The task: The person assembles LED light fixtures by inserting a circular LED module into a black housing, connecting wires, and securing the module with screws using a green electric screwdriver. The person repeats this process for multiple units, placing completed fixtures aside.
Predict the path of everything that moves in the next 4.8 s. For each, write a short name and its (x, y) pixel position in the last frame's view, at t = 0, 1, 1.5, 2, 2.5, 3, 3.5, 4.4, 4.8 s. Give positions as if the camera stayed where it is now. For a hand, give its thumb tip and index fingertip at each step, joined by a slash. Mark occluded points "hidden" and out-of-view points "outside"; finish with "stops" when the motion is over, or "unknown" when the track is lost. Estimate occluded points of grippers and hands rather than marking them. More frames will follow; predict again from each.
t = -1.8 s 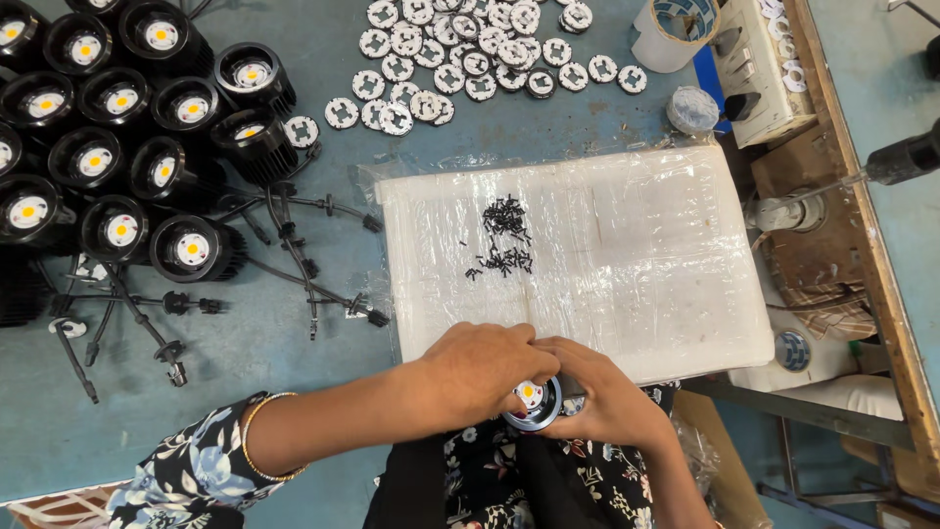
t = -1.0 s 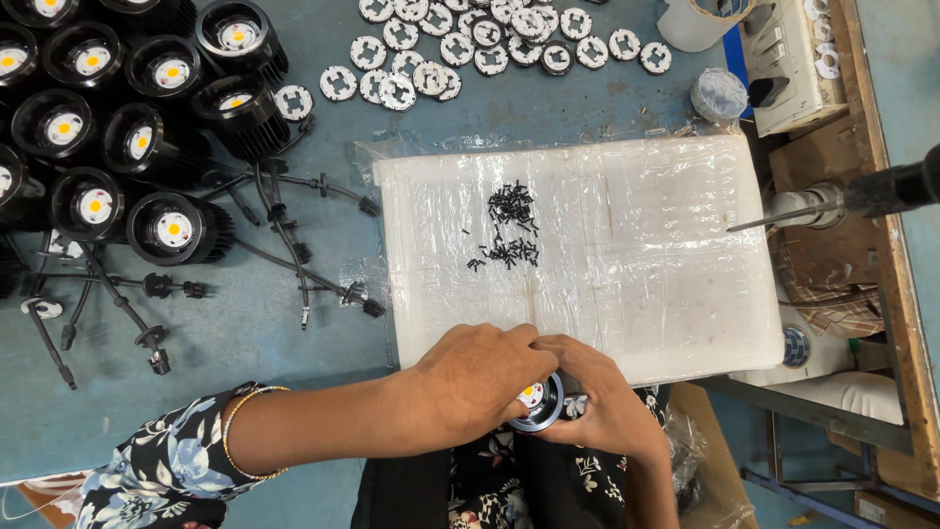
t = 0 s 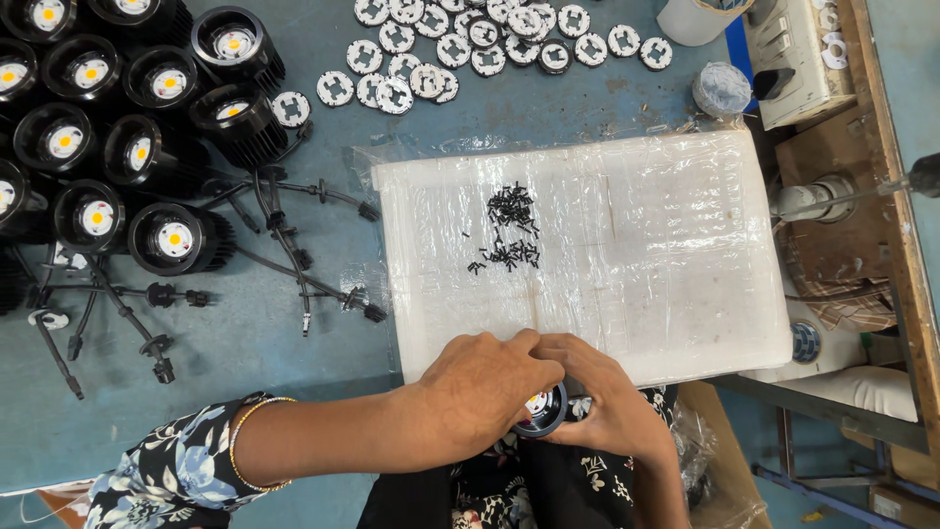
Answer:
black LED fixture with white and yellow module: (540, 408) (586, 493) (571, 458) (570, 469) (562, 480) (529, 479) (508, 437) stops
green electric screwdriver: (925, 176) (925, 176) (925, 176) (925, 176) (925, 176) hidden hidden outside outside
left hand: (525, 419)/(537, 385) outside (587, 523)/(609, 472) outside/(599, 495) outside/(590, 520) outside/(526, 515) (468, 476)/(483, 443) (452, 460)/(463, 434) (461, 474)/(471, 450)
right hand: (529, 432)/(528, 358) (611, 341)/(620, 326) (787, 274)/(768, 258) (891, 254)/(873, 247) (922, 306)/(918, 292) unknown

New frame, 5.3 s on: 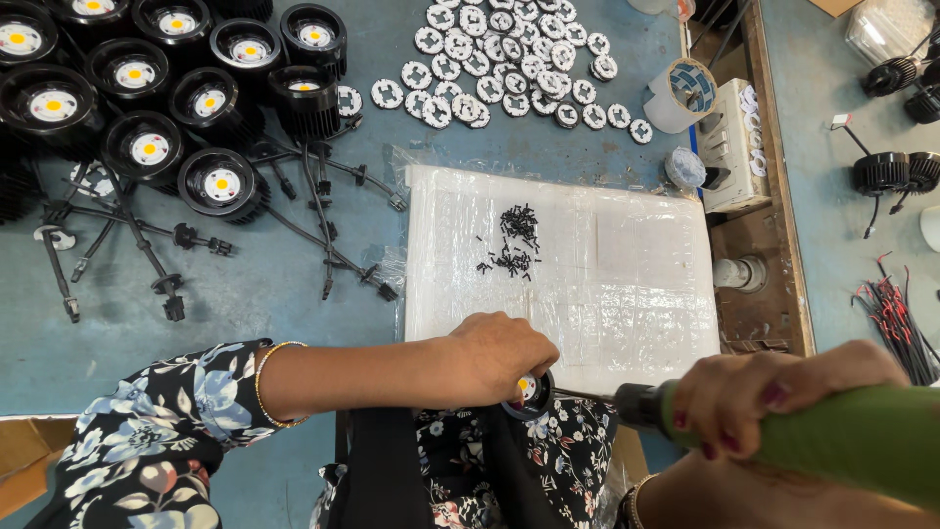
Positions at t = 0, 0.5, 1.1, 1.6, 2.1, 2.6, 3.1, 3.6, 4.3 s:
black LED fixture with white and yellow module: (527, 392) (563, 403) (582, 368) (582, 368) (582, 368) (582, 368) (582, 368) (582, 368) (606, 383)
green electric screwdriver: (815, 429) outside outside outside outside outside outside outside outside
left hand: (519, 396)/(528, 375) (565, 448)/(599, 373) (589, 349)/(583, 281) (550, 259)/(543, 255) (691, 417)/(673, 407) (696, 444)/(671, 425) (690, 448)/(659, 424) (694, 444)/(663, 413) (627, 431)/(622, 355)
right hand: (862, 453)/(788, 398) outside outside outside outside outside outside outside outside

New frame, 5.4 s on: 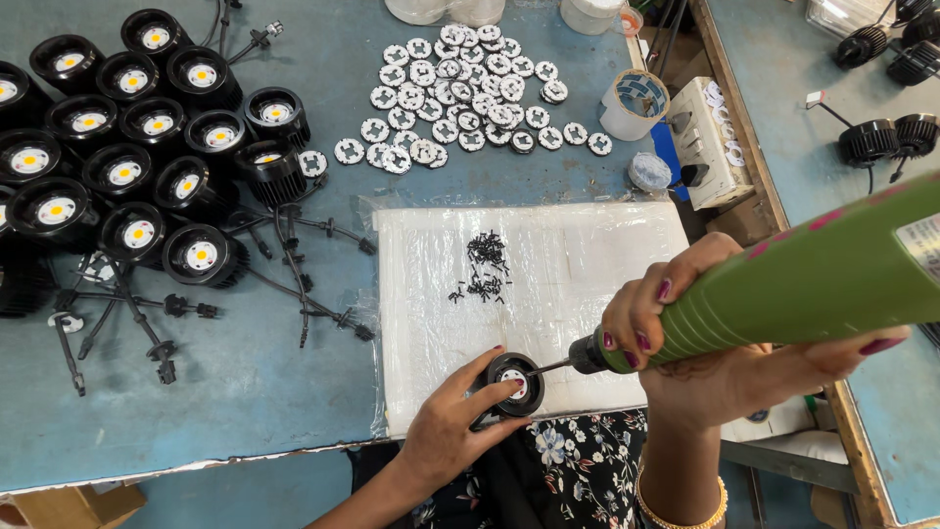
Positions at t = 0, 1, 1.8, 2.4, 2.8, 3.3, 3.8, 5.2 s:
green electric screwdriver: (771, 291) (738, 219) (883, 288) outside outside outside outside outside
left hand: (525, 429)/(516, 385) (527, 425)/(523, 386) (529, 428)/(518, 377) (464, 335)/(462, 326) (474, 329)/(472, 316) (470, 317)/(463, 314) (518, 366)/(507, 363) (545, 413)/(531, 392)
right hand: (916, 349)/(683, 313) (807, 314)/(613, 280) outside/(748, 320) outside/(785, 370) outside/(795, 361) outside/(782, 341) outside/(805, 343) outside/(785, 345)

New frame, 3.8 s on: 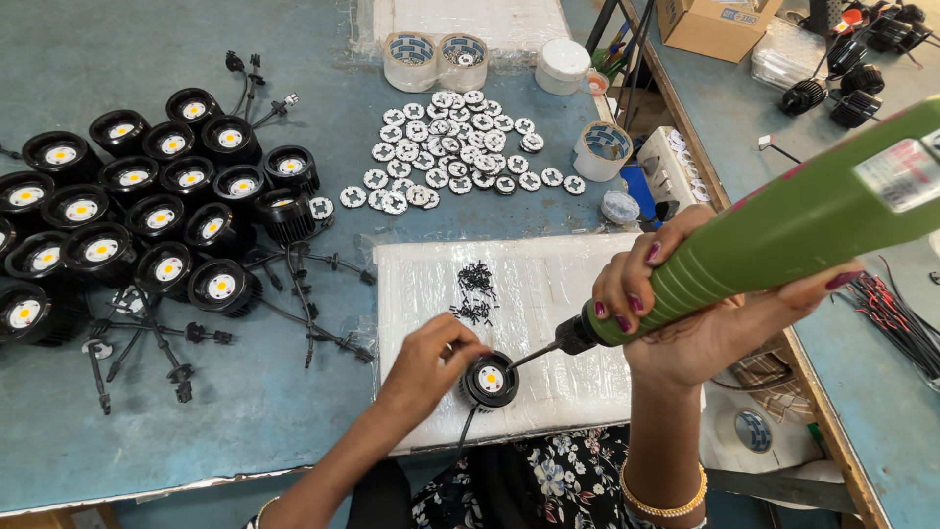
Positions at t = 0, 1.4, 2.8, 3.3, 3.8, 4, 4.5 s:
black LED fixture with white and yellow module: (491, 381) (491, 381) (493, 367) (490, 363) (493, 357) (492, 360) (490, 367)
green electric screwdriver: (764, 238) (760, 246) (695, 225) (664, 219) (645, 216) (636, 223) (695, 260)
left hand: (486, 351)/(478, 351) (507, 386)/(496, 370) (495, 398)/(491, 362) (490, 392)/(487, 358) (493, 383)/(490, 350) (492, 389)/(490, 356) (492, 395)/(488, 366)
right hand: (868, 289)/(672, 279) (856, 301)/(657, 280) (764, 271)/(611, 251) (718, 263)/(585, 253) (689, 263)/(561, 252) (667, 271)/(560, 262) (770, 307)/(617, 288)

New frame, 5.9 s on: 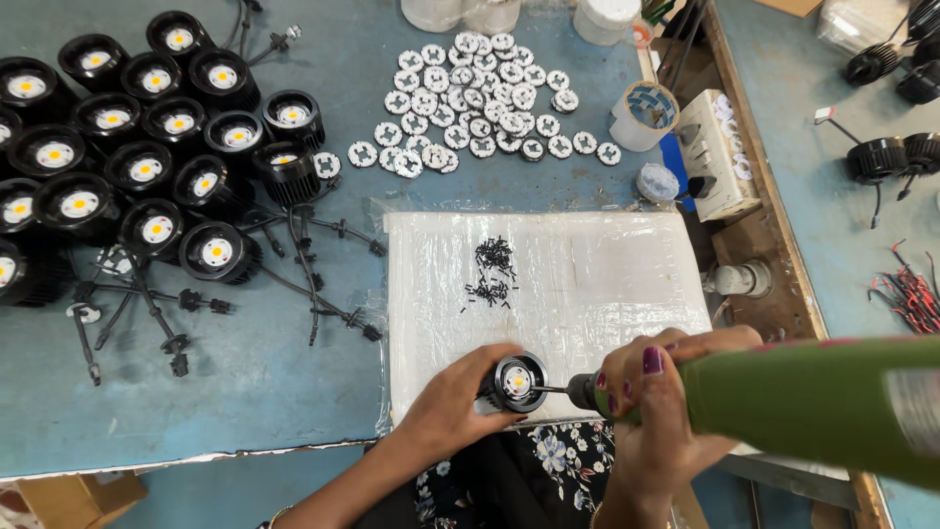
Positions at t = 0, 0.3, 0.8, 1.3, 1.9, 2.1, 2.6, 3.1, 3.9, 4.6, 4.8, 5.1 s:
black LED fixture with white and yellow module: (515, 384) (520, 393) (522, 380) (519, 379) (520, 379) (519, 384) (529, 412) (525, 424) (420, 403) outside outside outside
green electric screwdriver: (793, 397) (821, 374) (789, 357) (785, 369) (761, 382) (765, 380) (897, 324) outside stops
left hand: (523, 419)/(517, 351) (533, 433)/(531, 364) (531, 414)/(531, 353) (524, 419)/(525, 353) (523, 418)/(522, 352) (525, 426)/(521, 357) (533, 458)/(539, 392) (539, 468)/(544, 403) (464, 461)/(424, 375) (61, 344)/outside (63, 327)/outside (71, 325)/outside
right hand: (652, 343)/(681, 349) (711, 379)/(718, 376) (684, 343)/(690, 339) (691, 394)/(684, 364) (607, 375)/(628, 364) (608, 390)/(629, 378) (935, 414)/(908, 403) (895, 473)/(938, 444) (574, 318)/(585, 297) (562, 294)/(570, 276) stops

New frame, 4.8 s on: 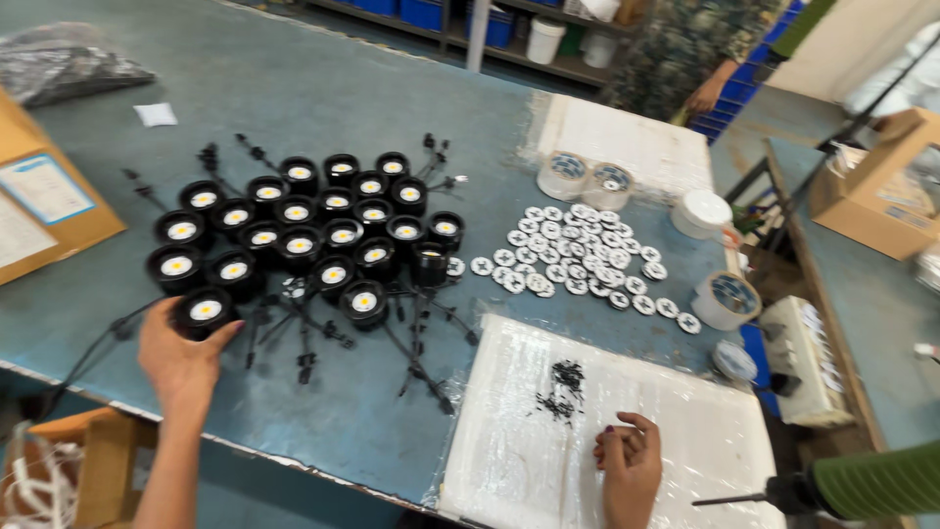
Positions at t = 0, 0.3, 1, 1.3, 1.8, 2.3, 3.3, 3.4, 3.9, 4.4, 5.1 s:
black LED fixture with white and yellow module: (204, 313) (202, 308) hidden hidden hidden hidden hidden hidden (281, 316) stops
empty black housing with wires: outside outside outside outside outside outside outside outside (582, 504) (539, 497) (528, 503)
left hand: (245, 308)/(178, 288) (250, 309)/(163, 280) (632, 443)/(638, 399) (749, 418)/(745, 377) outside (850, 374)/(840, 364) outside (609, 524)/outside (591, 477)/(609, 433) (567, 451)/(590, 416) (568, 431)/(583, 438)
right hand: (611, 431)/(620, 417) (611, 429)/(616, 417) (721, 496)/(728, 480) outside outside outside outside outside (613, 492)/(629, 465) (556, 491)/(544, 474) (557, 509)/(540, 488)

